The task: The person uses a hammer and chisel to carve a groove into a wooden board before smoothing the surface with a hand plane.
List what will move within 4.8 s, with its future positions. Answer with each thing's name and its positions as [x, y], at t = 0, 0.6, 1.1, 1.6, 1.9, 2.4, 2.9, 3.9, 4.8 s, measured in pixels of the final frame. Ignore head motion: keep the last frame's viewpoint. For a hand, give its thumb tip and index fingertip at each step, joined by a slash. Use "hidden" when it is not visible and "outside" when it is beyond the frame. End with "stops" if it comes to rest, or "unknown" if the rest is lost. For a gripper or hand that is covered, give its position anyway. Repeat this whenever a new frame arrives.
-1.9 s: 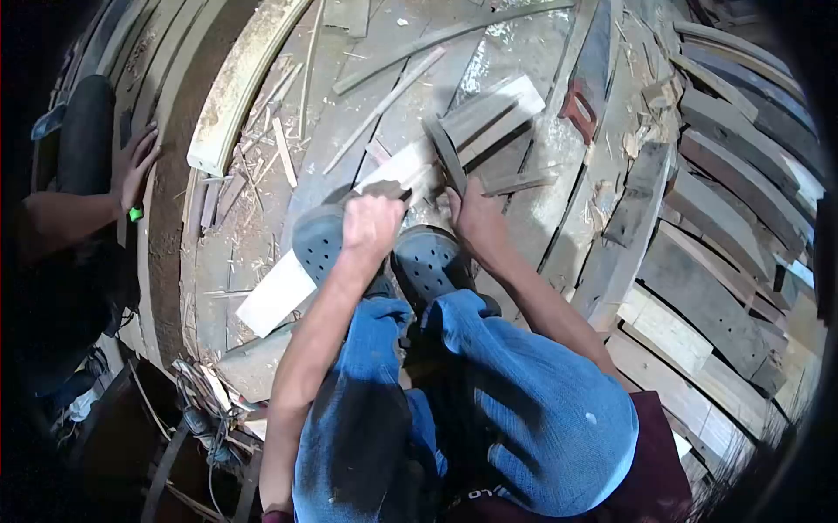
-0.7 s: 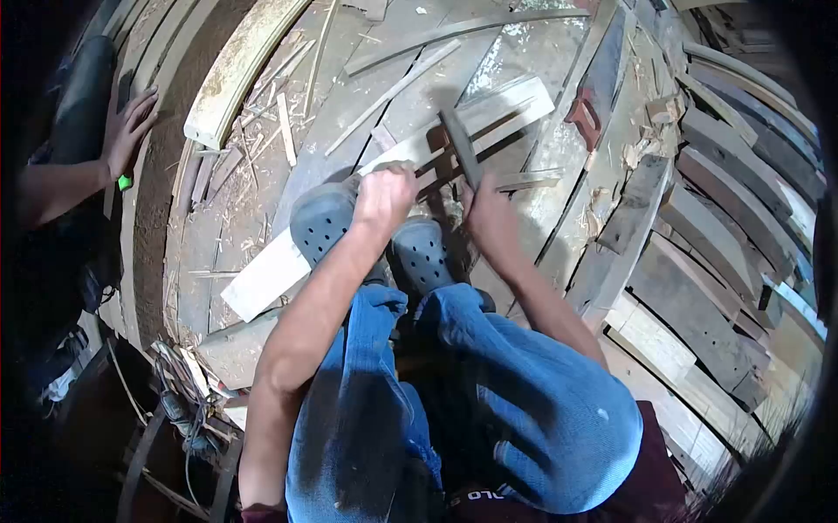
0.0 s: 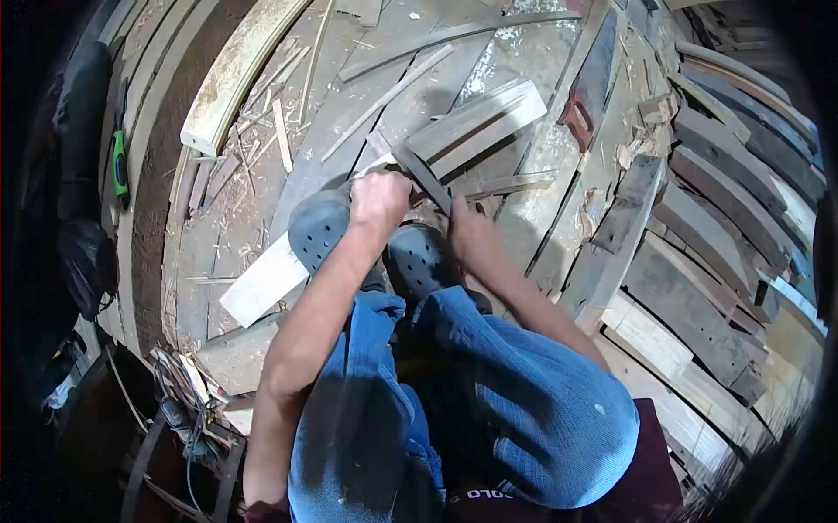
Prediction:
dark flat sanding stick: [424, 178] [448, 162] [474, 146] [474, 141] [479, 137] [457, 160] [441, 173] [452, 164] [441, 156]
thin wooden strip: [465, 144] [469, 154] [465, 156] [462, 161] [463, 159] [469, 155] [468, 150] [476, 145] [466, 143]
left hand: [397, 193]/[397, 197] [390, 205]/[391, 209] [391, 203]/[391, 206] [388, 203]/[385, 205] [390, 199]/[386, 205] [390, 195]/[387, 198] [394, 200]/[392, 203] [421, 174]/[405, 173] [400, 181]/[394, 172]
right hand: [446, 221]/[458, 215] [456, 204]/[469, 197] [477, 188]/[487, 186] [474, 178]/[490, 176] [477, 186]/[491, 184] [467, 190]/[485, 187] [459, 208]/[474, 201] [463, 199]/[470, 198] [455, 183]/[450, 213]

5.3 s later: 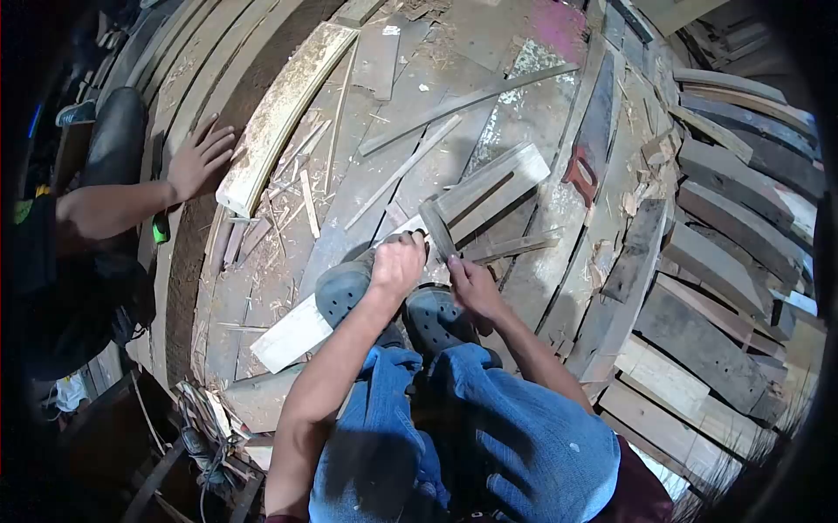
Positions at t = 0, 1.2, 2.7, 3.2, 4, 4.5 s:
dark flat sanding stick: [439, 233] [453, 226] [456, 216] [440, 236] [479, 209] [485, 203]
right hand: [451, 261]/[450, 278] [472, 240]/[485, 243] [467, 242]/[479, 254] [460, 247]/[473, 253] [477, 236]/[488, 248] [482, 229]/[494, 241]

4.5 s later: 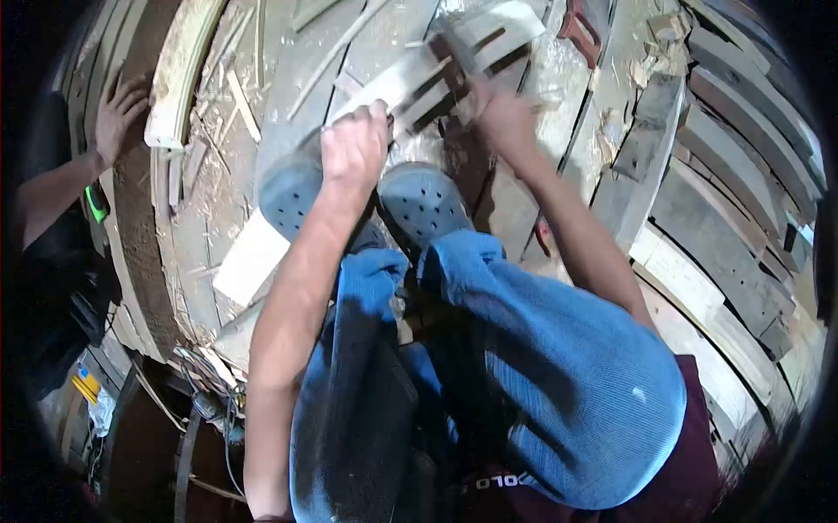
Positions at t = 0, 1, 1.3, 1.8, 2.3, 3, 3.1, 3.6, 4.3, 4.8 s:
dark flat sanding stick: [461, 55] [489, 47] [484, 47] [461, 54] [422, 101] [605, 57] [567, 92] hidden hidden [489, 191]
thin wooden strip: [443, 84] [450, 85] [448, 85] [444, 83] [453, 75] [453, 75] [454, 70] [457, 72] [460, 68] [450, 76]
left hand: [376, 124]/[375, 111] [369, 125]/[369, 118] [371, 125]/[368, 115] [369, 125]/[369, 118] [370, 126]/[370, 119] [379, 129]/[372, 121] [379, 129]/[373, 122] [389, 124]/[370, 123] [393, 117]/[367, 123] [386, 112]/[368, 120]
right hand: [461, 85]/[480, 102] [488, 84]/[498, 97] [469, 103]/[485, 103] [471, 85]/[489, 100] [474, 92]/[489, 92] [621, 80]/[613, 97] [579, 122]/[581, 136] [529, 215]/[532, 221] [530, 225]/[532, 231] [515, 231]/[519, 235]

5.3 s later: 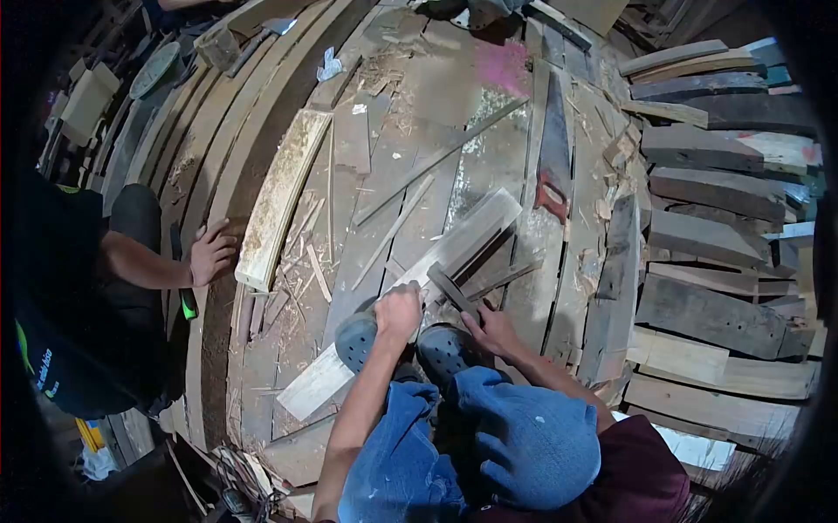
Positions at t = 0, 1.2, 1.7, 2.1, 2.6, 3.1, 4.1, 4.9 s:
dark flat sanding stick: [453, 292] [436, 285] [437, 293] [435, 292] [434, 290] [433, 292] [429, 287] [458, 252]
left hand: [424, 295]/[412, 293] [409, 309]/[410, 313] [413, 313]/[414, 315] [411, 311]/[412, 309] [405, 311]/[402, 306] [406, 303]/[401, 303] stops
right hand: [464, 317]/[476, 318] [442, 311]/[455, 307] [442, 317]/[453, 307] [442, 318]/[454, 311] [441, 318]/[452, 305] [440, 317]/[453, 309] [446, 316]/[459, 308] [463, 284]/[475, 278]

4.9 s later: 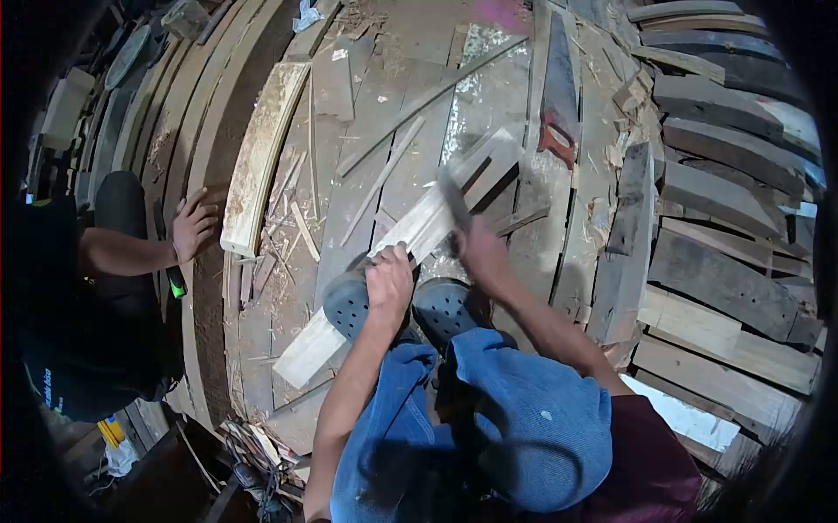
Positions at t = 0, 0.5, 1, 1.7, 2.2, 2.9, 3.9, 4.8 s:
dark flat sanding stick: [453, 200] [465, 188] [448, 210] [462, 185] [491, 150] [475, 181] [477, 176] [459, 215]
right hand: [459, 235]/[473, 229] [478, 218]/[485, 210] [467, 233]/[476, 224] [469, 221]/[479, 211] [490, 191]/[503, 186] [487, 206]/[499, 202] [481, 199]/[496, 194] [462, 243]/[470, 239]

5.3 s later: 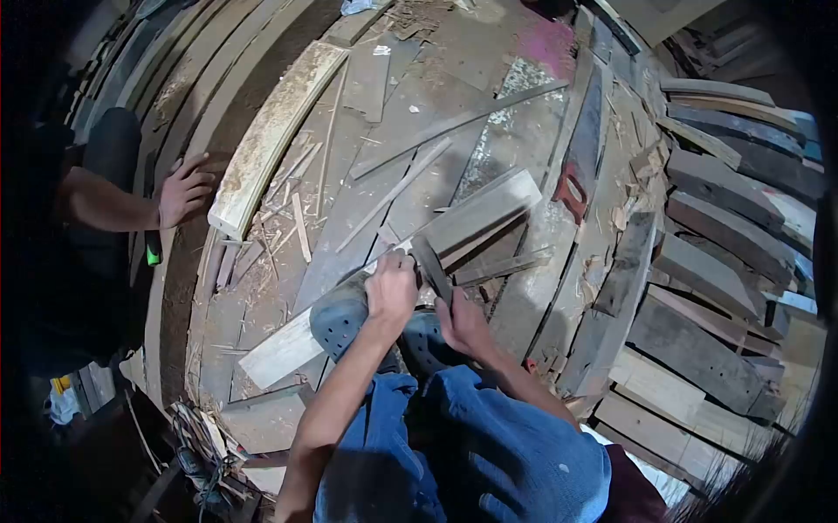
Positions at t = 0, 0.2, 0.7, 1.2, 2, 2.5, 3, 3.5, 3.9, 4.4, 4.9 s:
dark flat sanding stick: [432, 268] [426, 273] [421, 267] [438, 261] [434, 257] [470, 240] [444, 256] [447, 262] [439, 277] [470, 239] [474, 238]
left hand: [407, 272]/[407, 265] [404, 275]/[405, 270] [407, 278]/[402, 276] [415, 277]/[409, 273] [410, 278]/[405, 272] [412, 280]/[412, 267] [406, 282]/[405, 275] [410, 286]/[409, 272] [407, 290]/[404, 285] [405, 286]/[404, 279] [406, 283]/[405, 272]
right hand: [437, 303]/[450, 299] [433, 303]/[448, 299] [434, 298]/[450, 295] [457, 286]/[472, 279] [443, 287]/[459, 285] [476, 273]/[492, 274] [457, 287]/[474, 283] [456, 294]/[473, 293] [452, 309]/[468, 304] [471, 274]/[487, 271] [478, 270]/[495, 267]

